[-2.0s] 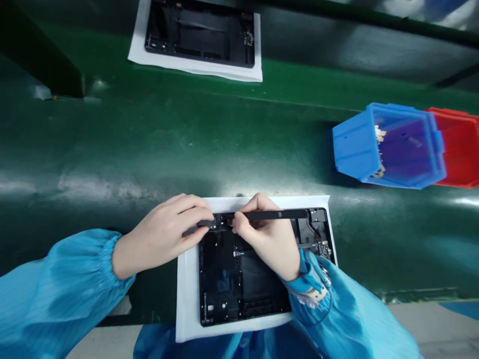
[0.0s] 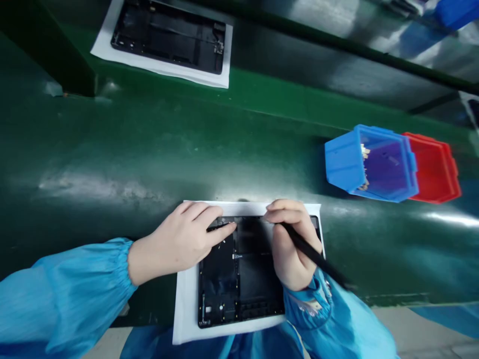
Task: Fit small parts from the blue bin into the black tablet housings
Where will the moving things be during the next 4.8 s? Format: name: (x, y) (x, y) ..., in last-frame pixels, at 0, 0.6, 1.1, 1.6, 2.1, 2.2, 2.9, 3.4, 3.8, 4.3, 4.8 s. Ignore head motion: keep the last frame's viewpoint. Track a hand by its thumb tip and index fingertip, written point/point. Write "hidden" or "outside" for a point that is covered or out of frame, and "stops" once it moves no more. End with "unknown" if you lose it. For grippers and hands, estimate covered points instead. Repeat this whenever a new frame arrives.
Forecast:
black tablet housing on white sheet: (259, 270) (259, 270) (259, 270) (259, 270) (255, 267) (251, 264) (270, 77) (248, 77) stops
black tweezers: (308, 250) (249, 247) (232, 280) (316, 349) outside outside (406, 340) (390, 292) (431, 171) (400, 143) (381, 221)
left hand: (209, 230)/(235, 224) (207, 239)/(219, 226) (210, 246)/(223, 225) (208, 244)/(222, 229) (262, 219)/(262, 207) (268, 218)/(259, 217) (322, 13)/(319, 18) (306, 130)/(298, 126) (310, 217)/(301, 225) (309, 222)/(305, 231) (322, 214)/(319, 206)
right hand: (278, 223)/(268, 224) (244, 228)/(239, 233) (226, 246)/(222, 250) (283, 291)/(269, 280) outside outside unknown

